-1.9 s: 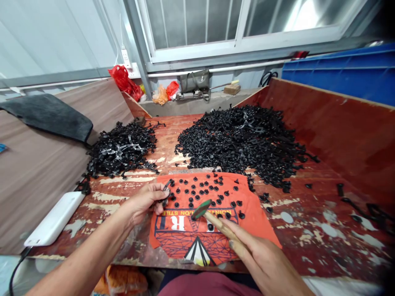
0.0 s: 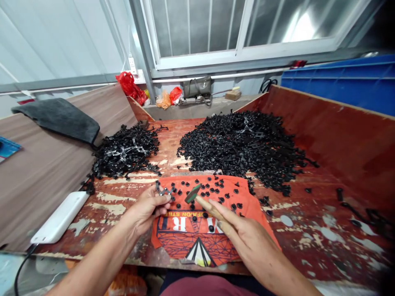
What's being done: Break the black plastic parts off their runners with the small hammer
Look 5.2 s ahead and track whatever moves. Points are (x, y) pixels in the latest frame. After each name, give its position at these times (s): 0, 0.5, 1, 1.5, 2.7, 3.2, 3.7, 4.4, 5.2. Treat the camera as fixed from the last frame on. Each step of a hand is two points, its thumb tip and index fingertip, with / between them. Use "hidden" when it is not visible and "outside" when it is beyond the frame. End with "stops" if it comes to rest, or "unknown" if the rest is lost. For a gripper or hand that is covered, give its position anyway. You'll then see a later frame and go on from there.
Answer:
small hammer with green head and wooden handle: (210, 209) (213, 215) (201, 207) (184, 200) (224, 232) (218, 233) (218, 235) (194, 208) (201, 207)
black branched plastic runner: (163, 194) (166, 200) (165, 200) (176, 217) (167, 209) (167, 208) (166, 213) (166, 215) (167, 216)
left hand: (173, 199)/(165, 192) (172, 205)/(168, 199) (174, 203)/(167, 197) (188, 216)/(184, 215) (171, 200)/(165, 210) (172, 199)/(166, 209) (175, 201)/(167, 210) stops
right hand: (223, 219)/(208, 200) (228, 225)/(211, 207) (216, 220)/(201, 201) (191, 221)/(191, 219) (234, 244)/(218, 234) (231, 247)/(215, 237) (231, 248)/(216, 236) (212, 223)/(196, 198) (216, 220)/(199, 198)

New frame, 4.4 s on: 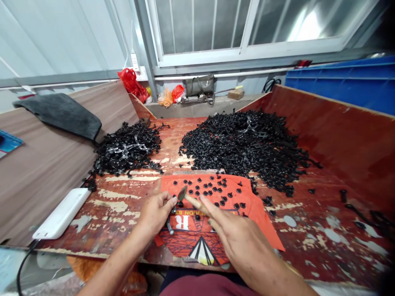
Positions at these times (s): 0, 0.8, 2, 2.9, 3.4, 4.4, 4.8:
small hammer with green head and wooden handle: (198, 206) (205, 205) (230, 207) (229, 214) (207, 196) (169, 186) (181, 205)
black branched plastic runner: (169, 212) (170, 213) (161, 175) (165, 174) (161, 176) hidden hidden
left hand: (177, 197)/(170, 208) (178, 199)/(170, 209) (170, 180)/(168, 168) (177, 176)/(173, 170) (171, 176)/(167, 172) unknown
right hand: (216, 221)/(201, 196) (220, 218)/(204, 196) (243, 219)/(227, 196) (242, 226)/(225, 203) (221, 206)/(204, 188) (178, 194)/(176, 188) (184, 210)/(183, 207)

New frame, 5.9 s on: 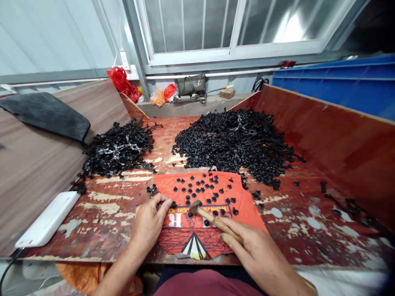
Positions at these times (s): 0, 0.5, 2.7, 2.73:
small hammer with green head and wooden handle: (214, 221) (212, 219) (193, 208) (193, 208)
right hand: (227, 233)/(214, 220) (226, 231)/(214, 218) (206, 218)/(191, 200) (206, 217)/(191, 200)

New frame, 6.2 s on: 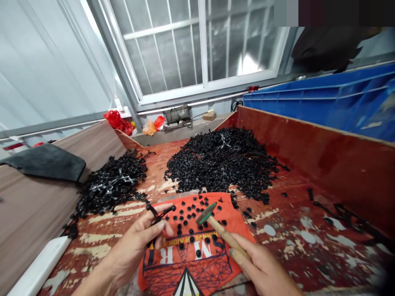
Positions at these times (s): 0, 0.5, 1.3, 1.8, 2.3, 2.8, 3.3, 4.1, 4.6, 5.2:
small hammer with green head and wooden handle: (222, 237) (222, 237) (220, 240) (212, 243) (203, 244) (225, 240) (225, 249) (221, 246) (182, 233) (211, 237)
black branched plastic runner: (157, 218) (153, 254) (171, 253) (169, 254) (170, 257) (167, 240) (178, 228) (154, 233) (103, 250) (153, 240)
left hand: (166, 222)/(170, 208) (160, 238)/(158, 257) (176, 241)/(167, 261) (176, 242)/(164, 262) (175, 241)/(169, 262) (176, 245)/(178, 244) (186, 230)/(183, 241) (167, 226)/(162, 234) (116, 239)/(110, 250) (164, 238)/(156, 250)

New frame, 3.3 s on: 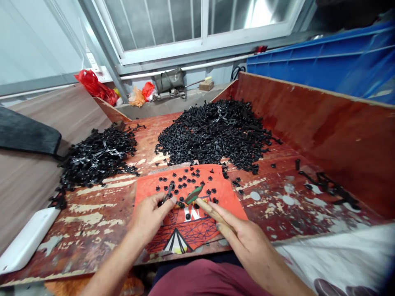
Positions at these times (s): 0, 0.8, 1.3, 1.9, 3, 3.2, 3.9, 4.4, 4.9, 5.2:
small hammer with green head and wooden handle: (212, 212) (209, 210) (172, 201) (200, 203) (182, 211) (180, 215) (162, 188) (171, 186) (183, 191) (208, 204)
black branched plastic runner: (168, 197) (143, 202) (89, 219) (142, 208) (154, 205) (154, 205) (150, 197) (152, 203) (140, 192) (142, 186)
left hand: (175, 198)/(172, 207) (156, 195)/(152, 202) (101, 208)/(98, 218) (153, 206)/(146, 216) (159, 204)/(153, 215) (160, 204)/(153, 215) (152, 187)/(147, 185) (139, 204)/(130, 211) (146, 192)/(149, 191) (151, 182)/(149, 184)
right hand: (221, 220)/(207, 201) (220, 220)/(207, 212) (173, 200)/(171, 202) (208, 216)/(198, 201) (200, 223)/(181, 203) (198, 224)/(180, 204) (167, 210)/(167, 207) (176, 213)/(171, 209) (185, 208)/(179, 202) (213, 219)/(205, 209)

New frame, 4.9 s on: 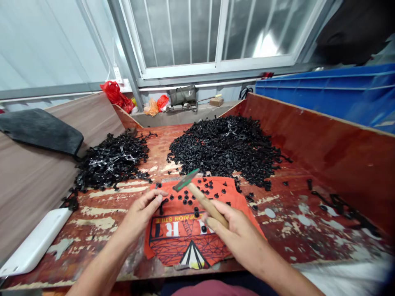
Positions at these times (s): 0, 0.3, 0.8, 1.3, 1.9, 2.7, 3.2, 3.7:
small hammer with green head and wooden handle: (204, 201) (225, 217) (223, 219) (221, 218) (185, 197) (215, 198) (225, 208) (200, 188)
black branched plastic runner: (160, 198) (160, 192) (165, 198) (165, 198) (163, 197) (161, 182) stops
left hand: (167, 199)/(167, 198) (169, 189)/(166, 191) (172, 191)/(169, 193) (173, 193)/(170, 195) (168, 194)/(166, 191) (170, 184)/(165, 176) (172, 183)/(167, 176) (173, 183)/(167, 177)
right hand: (207, 218)/(199, 211) (232, 233)/(222, 221) (231, 235)/(220, 224) (231, 232)/(219, 219) (199, 203)/(184, 186) (227, 206)/(215, 188) (236, 218)/(225, 199) (213, 198)/(198, 180)

